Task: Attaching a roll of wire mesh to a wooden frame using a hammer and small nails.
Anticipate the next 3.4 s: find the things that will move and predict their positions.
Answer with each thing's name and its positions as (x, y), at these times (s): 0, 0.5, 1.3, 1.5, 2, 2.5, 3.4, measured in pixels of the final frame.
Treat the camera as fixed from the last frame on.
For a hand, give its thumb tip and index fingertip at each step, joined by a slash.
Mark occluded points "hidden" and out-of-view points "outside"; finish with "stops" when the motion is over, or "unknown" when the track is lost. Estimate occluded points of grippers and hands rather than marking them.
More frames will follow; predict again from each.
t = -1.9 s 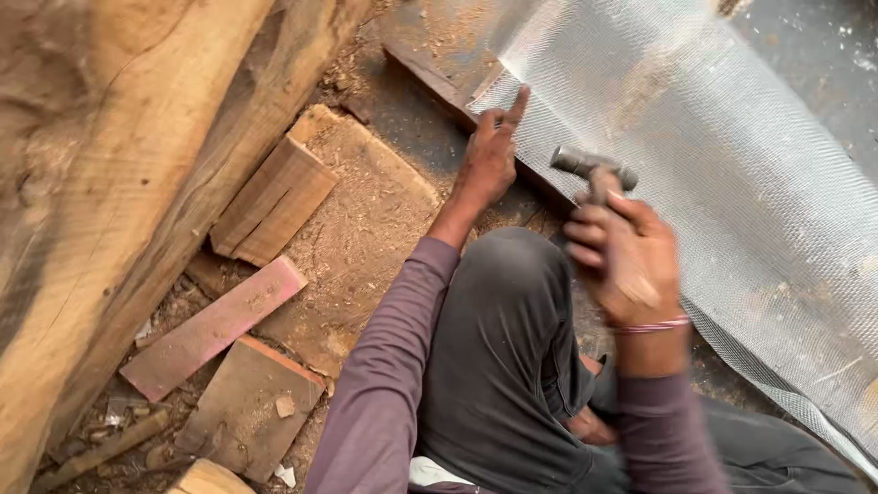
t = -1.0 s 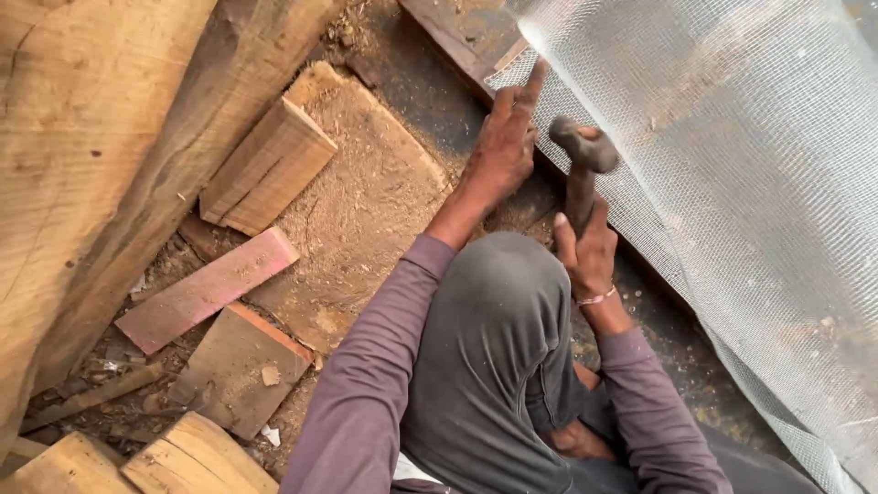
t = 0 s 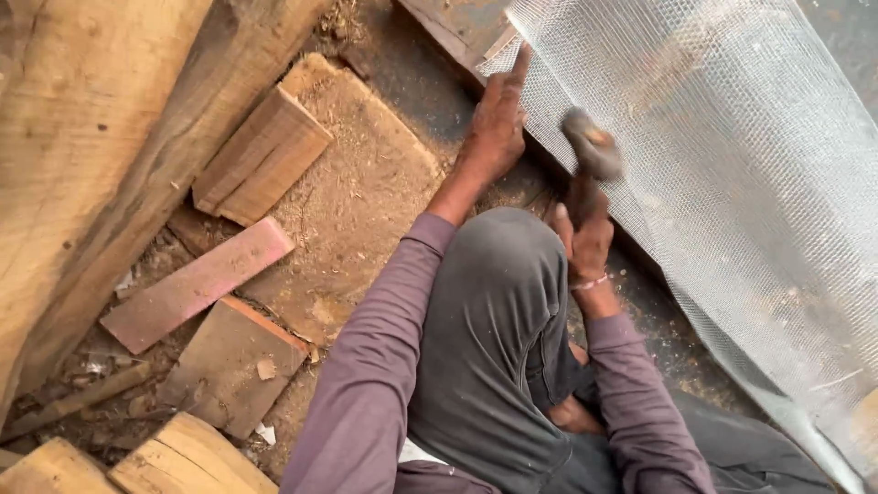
ball-peen hammer with wooden handle: (587, 176) (571, 165) (589, 191) (570, 164) (561, 166) (571, 139) (569, 161)
right hand: (559, 207)/(586, 179) (553, 200)/(578, 179) (558, 212)/(580, 185) (549, 205)/(577, 181) (547, 206)/(568, 191) (562, 165)/(590, 157) (557, 190)/(583, 174)

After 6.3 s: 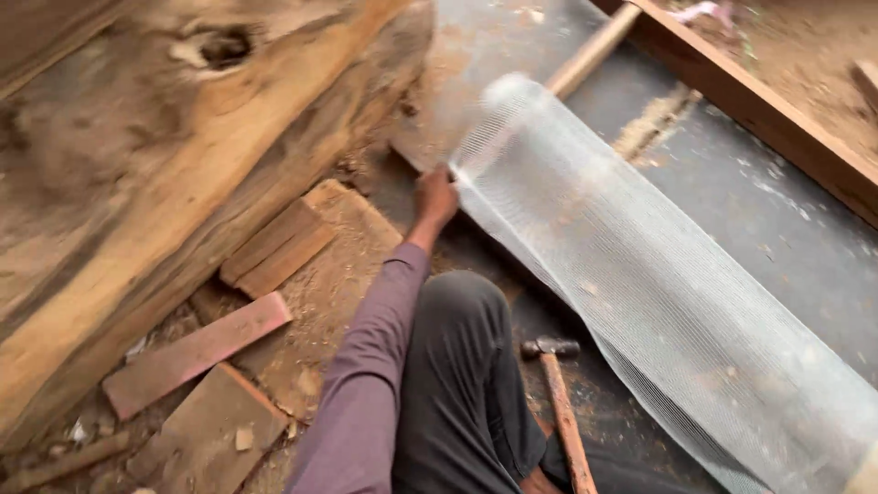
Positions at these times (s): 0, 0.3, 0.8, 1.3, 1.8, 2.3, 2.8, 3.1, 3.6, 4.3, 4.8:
ball-peen hammer with wooden handle: (560, 398) (560, 398) (560, 398) (560, 398) (560, 398) (560, 398) (560, 398) (560, 398) (560, 398) (560, 398) (622, 431)
roll of silver wire mesh: (665, 281) (648, 233) (643, 205) (607, 171) (616, 173) (619, 177) (612, 176) (608, 172) (608, 183) (605, 182) (612, 204)
left hand: (448, 185)/(448, 175) (466, 184)/(457, 168) (481, 181)/(479, 172) (479, 177)/(466, 166) (481, 175)/(477, 169) (482, 180)/(478, 174) (480, 178)/(475, 170) (482, 178)/(473, 171) (481, 176)/(480, 171) stops

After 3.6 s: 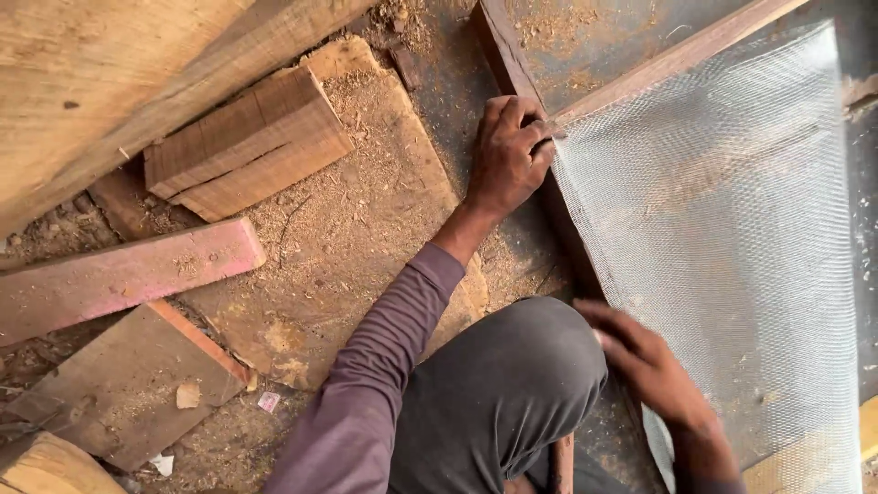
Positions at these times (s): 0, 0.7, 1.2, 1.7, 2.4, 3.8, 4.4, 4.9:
ball-peen hammer with wooden handle: (562, 461) (562, 461) (561, 473) (656, 415) (605, 235) (599, 189) (595, 185) (654, 176)
roll of silver wire mesh: (727, 254) (730, 260) (711, 284) (722, 279) (730, 268) (735, 259) (728, 268) (806, 335)
left hand: (549, 141)/(552, 132) (558, 142)/(551, 136) (555, 140)/(549, 136) (557, 130)/(554, 130) (557, 134)/(547, 126) (548, 137)/(545, 127) (545, 149)/(541, 131) (563, 171)/(543, 120)
right hand: (595, 330)/(581, 301) (597, 316)/(582, 288) (573, 417)/(585, 408) (623, 471)/(634, 426) (596, 274)/(602, 244) (590, 225)/(599, 198) (590, 218)/(599, 205) (610, 229)/(638, 169)

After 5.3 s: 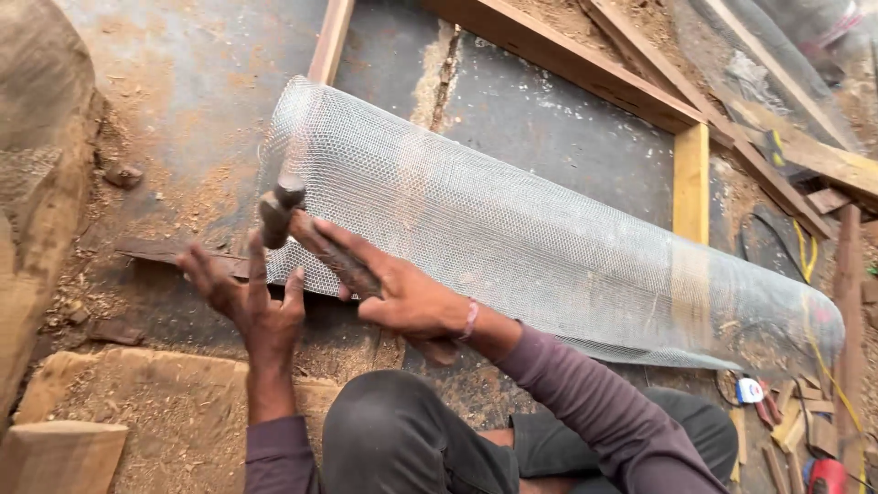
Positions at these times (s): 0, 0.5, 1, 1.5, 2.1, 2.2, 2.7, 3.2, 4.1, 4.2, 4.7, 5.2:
ball-peen hammer with wooden handle: (313, 244) (318, 254) (294, 264) (284, 269) (284, 281) (282, 273) (274, 289) (275, 270) (240, 274) (239, 266) (280, 253) (258, 280)
roll of silver wire mesh: (542, 240) (455, 230) (411, 240) (391, 261) (392, 263) (388, 263) (394, 280) (388, 298) (380, 301) (380, 301) (377, 282) (409, 211)
left hand: (293, 267)/(242, 239) (297, 254)/(254, 209) (293, 261)/(233, 223) (285, 271)/(161, 269) (288, 269)/(165, 264) (283, 269)/(161, 264) (281, 276)/(161, 269) (272, 278)/(151, 269) (279, 280)/(155, 266) (260, 293)/(159, 279) (362, 259)/(330, 193) (399, 295)/(384, 240)
right hand: (367, 312)/(321, 220) (350, 298)/(328, 244) (328, 303)/(313, 250) (320, 306)/(302, 252) (323, 315)/(298, 267) (321, 311)/(299, 258) (310, 324)/(280, 279) (311, 301)/(286, 250) (283, 307)/(247, 248) (284, 306)/(248, 243) (323, 311)/(294, 222) (298, 299)/(254, 252)

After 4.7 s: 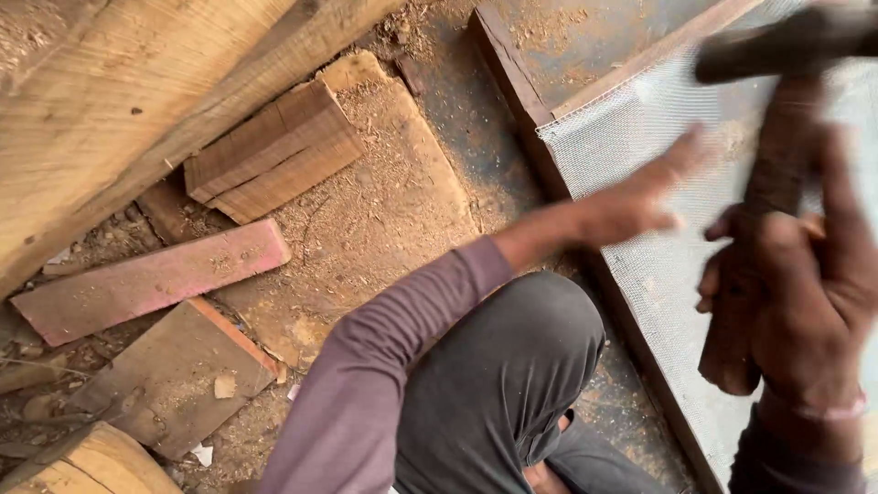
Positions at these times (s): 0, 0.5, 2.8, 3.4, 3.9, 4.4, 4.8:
ball-peen hammer with wooden handle: (779, 151) (639, 158) hidden hidden hidden hidden hidden
roll of silver wire mesh: (700, 247) (751, 219) (767, 419) (730, 370) (682, 354) (665, 355) (672, 388)
wooden frame: (665, 48) (665, 48) (665, 48) (665, 48) (665, 48) outside outside
left hand: (677, 221)/(710, 149) (659, 274)/(689, 224) outside (677, 196)/(726, 188) (599, 152)/(599, 101) (533, 77)/(545, 74) (579, 109)/(592, 103)
right hand: (767, 221)/(812, 137) (640, 204)/(646, 143) outside (671, 484)/(648, 449) (622, 445)/(599, 415) (677, 471)/(639, 428) outside/(661, 477)

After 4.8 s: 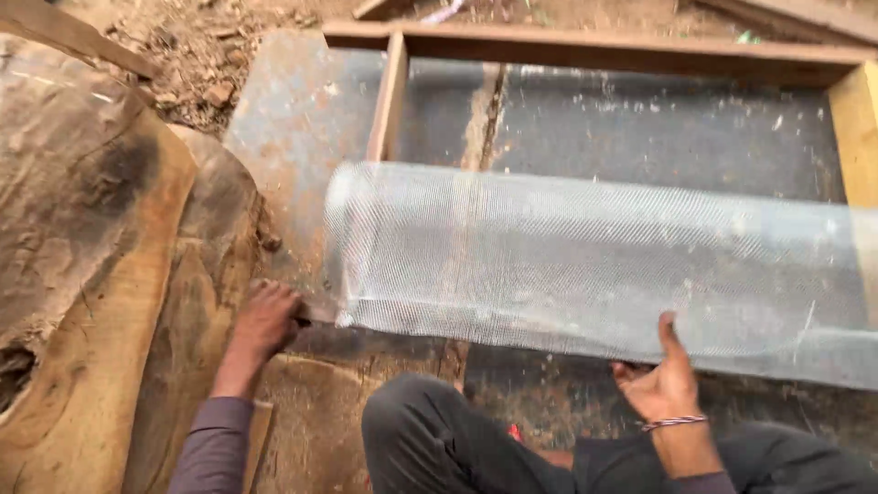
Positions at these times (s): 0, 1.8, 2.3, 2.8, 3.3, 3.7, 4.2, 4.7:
roll of silver wire mesh: (610, 268) hidden (620, 216) (717, 283) (811, 246) (814, 181) (773, 193) outside
wooden frame: (380, 158) hidden (554, 357) (488, 352) (567, 365) (717, 327) (704, 313) (700, 299)
right hand: (674, 323)/(660, 333) (782, 310)/(790, 304) outside/(606, 441) outside/(621, 484) outside/(758, 493) outside (869, 367)/(850, 355) (829, 331)/outside

